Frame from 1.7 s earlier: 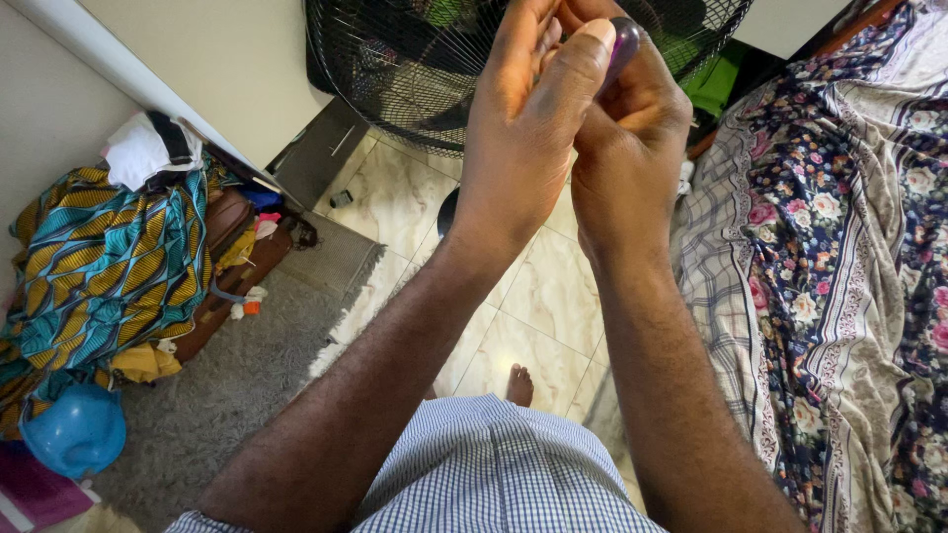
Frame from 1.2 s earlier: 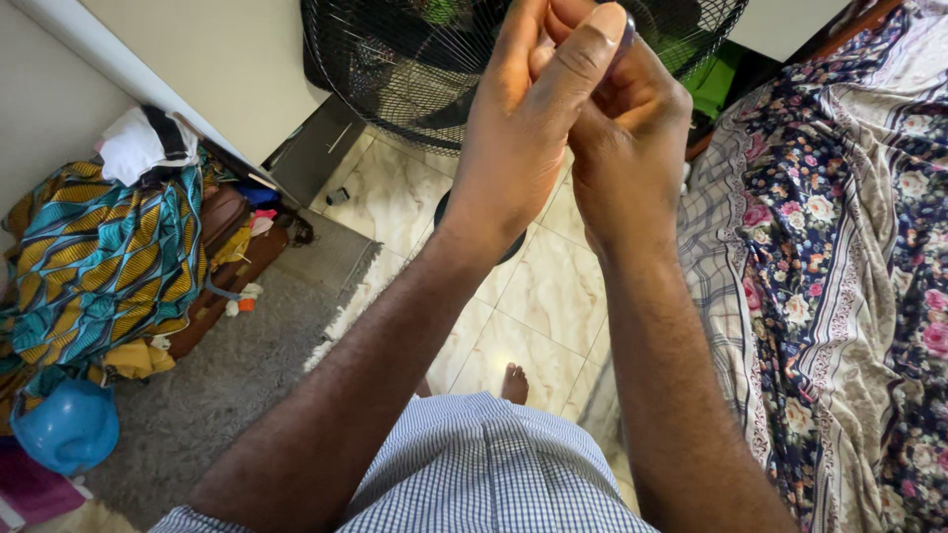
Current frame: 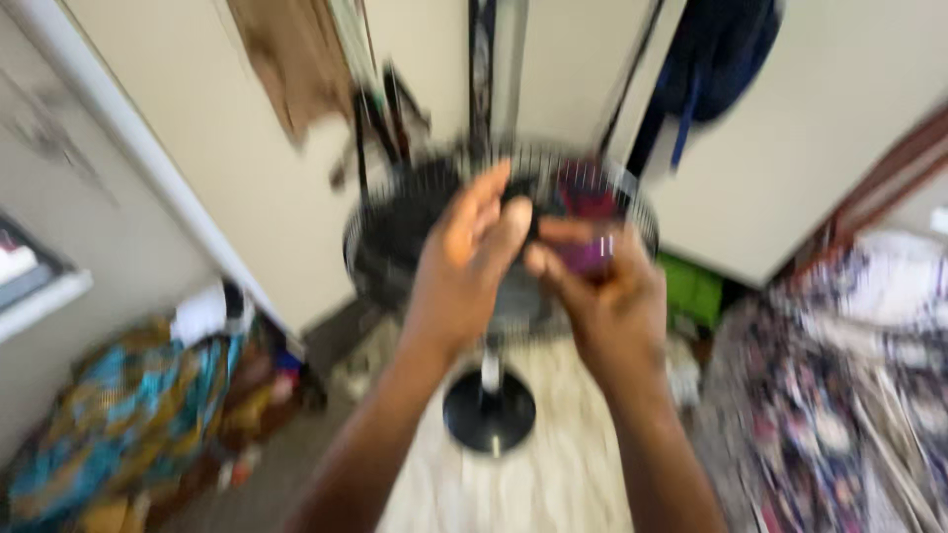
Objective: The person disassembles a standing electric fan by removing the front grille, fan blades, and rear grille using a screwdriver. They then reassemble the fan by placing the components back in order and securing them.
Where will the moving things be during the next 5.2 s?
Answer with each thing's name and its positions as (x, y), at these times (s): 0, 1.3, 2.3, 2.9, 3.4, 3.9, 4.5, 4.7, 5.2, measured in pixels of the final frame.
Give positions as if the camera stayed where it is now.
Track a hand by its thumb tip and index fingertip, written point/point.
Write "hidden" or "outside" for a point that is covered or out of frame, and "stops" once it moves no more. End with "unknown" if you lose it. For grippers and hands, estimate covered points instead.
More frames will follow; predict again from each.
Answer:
purple-handled screwdriver: (587, 252) (570, 200) (558, 210) (556, 198) (560, 213) (559, 221) (554, 222) (553, 223) (560, 229)
left hand: (516, 223)/(501, 177) (463, 214)/(450, 180) (436, 218)/(433, 195) (428, 210)/(428, 184) (433, 218)/(433, 196) (434, 219)/(440, 195) stops
right hand: (534, 263)/(553, 241) (595, 200)/(595, 190) (605, 199)/(592, 196) (596, 183)/(592, 175) (621, 175)/(595, 206) (608, 193)/(592, 222) (618, 191)/(602, 214) (617, 193)/(602, 213) (619, 197)/(614, 220)

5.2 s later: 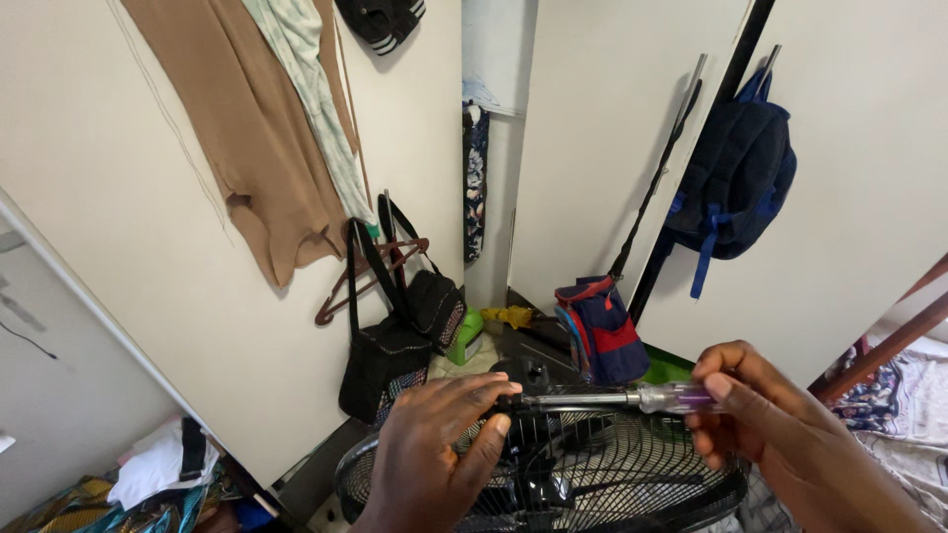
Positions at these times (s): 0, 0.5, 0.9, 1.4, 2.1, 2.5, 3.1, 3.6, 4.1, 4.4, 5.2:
purple-handled screwdriver: (637, 398) (640, 402) (635, 396) (633, 385) (635, 389) (632, 381) (645, 382) (666, 380) (739, 446) (667, 489) (656, 464)
front wire fan grille with silver center cap: (545, 500) (545, 500) (545, 500) (545, 500) (545, 500) (545, 500) (545, 500) (545, 500) (545, 500) (555, 519) (553, 531)
left hand: (501, 422)/(508, 390) (500, 421)/(505, 389) (500, 422)/(505, 390) (500, 418)/(503, 385) (534, 459)/(504, 378) (542, 460)/(505, 374) (548, 458)/(511, 376) (567, 461)/(529, 381) (564, 461)/(526, 383) (573, 463)/(534, 381) (550, 422)/(537, 388)
right hand: (718, 368)/(702, 387) (704, 389)/(702, 382) (707, 377)/(695, 357) (713, 367)/(691, 351) (694, 365)/(694, 338) (707, 375)/(703, 331) (711, 371)/(709, 313) (743, 372)/(731, 302) (686, 438)/(686, 434) (611, 443)/(630, 439) (611, 453)/(636, 474)

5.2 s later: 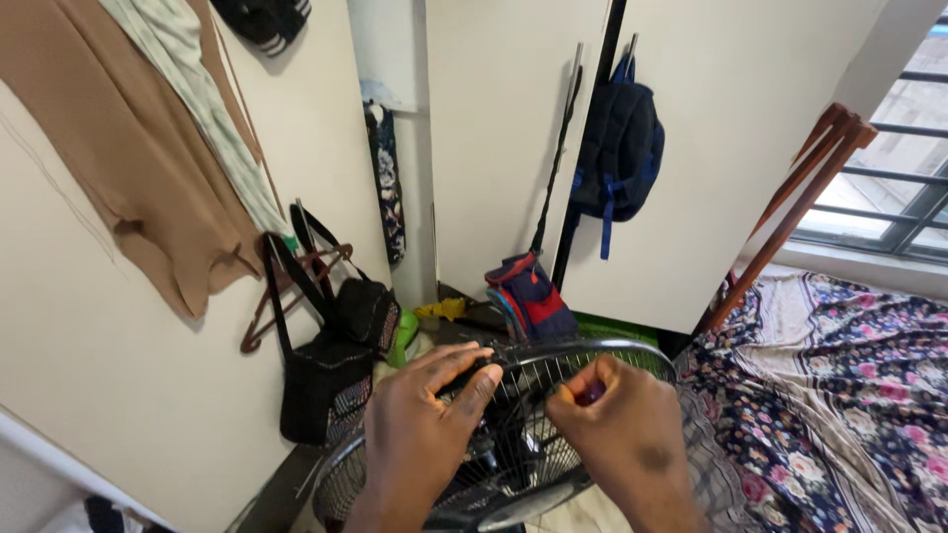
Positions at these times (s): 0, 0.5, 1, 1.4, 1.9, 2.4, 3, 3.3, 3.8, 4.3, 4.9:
purple-handled screwdriver: (591, 394) (592, 395) (587, 391) (578, 394) (581, 404) (582, 400) (578, 408) (578, 409) (584, 421) (577, 447) (596, 431)
front wire fan grille with silver center cap: (511, 477) (512, 477) (517, 467) (516, 473) (515, 474) (519, 475) (515, 475) (515, 476) (515, 486) (516, 499) (533, 490)
black fan grille rim ring: (492, 437) (492, 437) (497, 426) (493, 428) (496, 431) (495, 433) (492, 432) (491, 434) (491, 424) (481, 416) (476, 371)
left hand: (493, 376)/(477, 349) (497, 370)/(481, 344) (497, 354)/(482, 341) (515, 369)/(498, 337) (513, 365)/(497, 337) (504, 385)/(494, 343) (491, 370)/(483, 347) (487, 365)/(479, 349) (473, 350)/(464, 334) (487, 368)/(464, 320) (516, 448)/(477, 403)
right hand: (552, 394)/(576, 407) (556, 392)/(577, 406) (554, 387)/(576, 400) (545, 388)/(569, 395) (547, 393)/(571, 399) (550, 391)/(572, 395) (544, 402)/(566, 405) (542, 404)/(564, 407) (549, 416)/(574, 416) (545, 442)/(567, 443) (561, 425)/(581, 427)

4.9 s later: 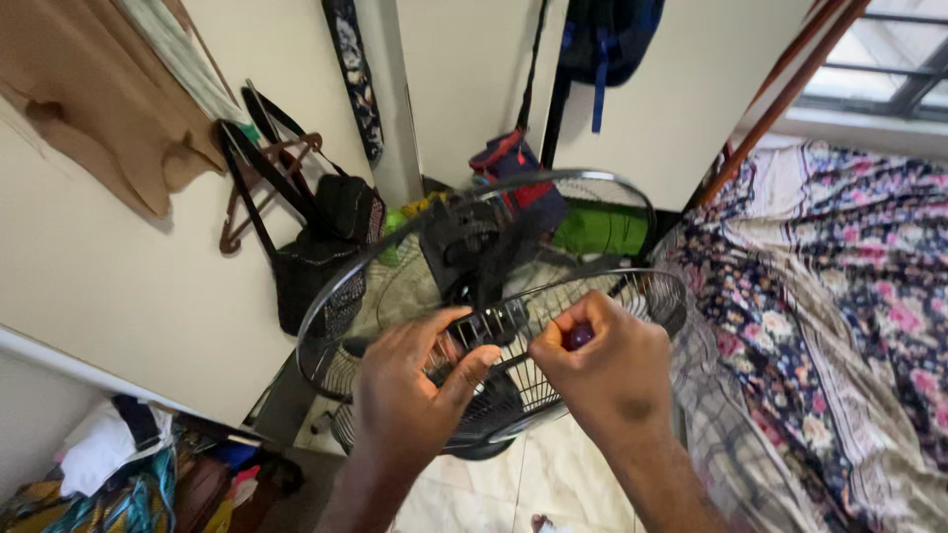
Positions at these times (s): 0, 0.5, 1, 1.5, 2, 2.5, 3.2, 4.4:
purple-handled screwdriver: (579, 336) (626, 374) (676, 500) outside outside outside outside outside
front wire fan grille with silver center cap: (511, 392) (497, 526) outside outside outside outside outside outside
left hand: (496, 354)/(456, 311) (485, 445)/(451, 446) outside outside outside outside outside outside
right hand: (544, 332)/(564, 333) (561, 380)/(588, 399) (587, 417)/(597, 498) outside outside outside outside outside

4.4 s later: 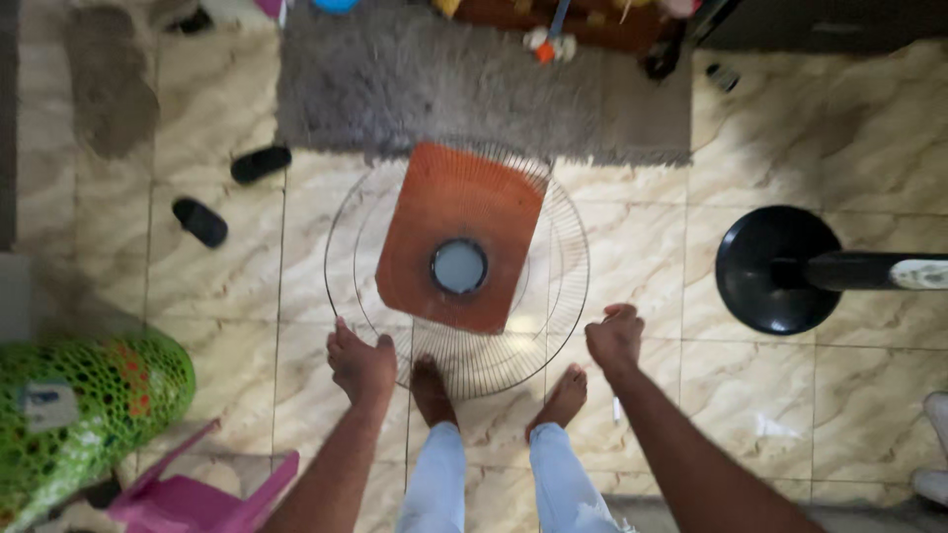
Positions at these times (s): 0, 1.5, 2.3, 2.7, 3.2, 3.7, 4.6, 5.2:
purple-handled screwdriver: (615, 370) hidden hidden outside hidden hidden hidden hidden

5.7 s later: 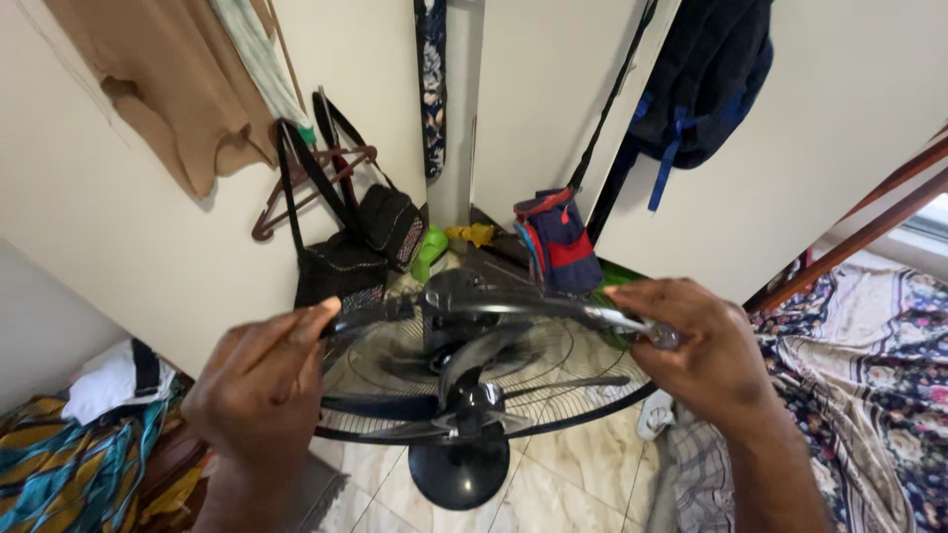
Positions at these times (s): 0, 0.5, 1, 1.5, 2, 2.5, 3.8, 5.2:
purple-handled screwdriver: (640, 327) (635, 319) (640, 344) (582, 444) outside outside outside outside
black fan grille rim ring: (477, 370) (476, 368) (477, 409) (484, 524) outside outside outside outside
left hand: (313, 328)/(321, 306) (319, 324)/(321, 303) (329, 374)/(332, 350) outside/(348, 475) outside outside outside outside
right hand: (631, 341)/(614, 291) (634, 324)/(631, 296) (630, 347)/(626, 321) (577, 458)/(564, 424) outside/(483, 528) outside outside outside

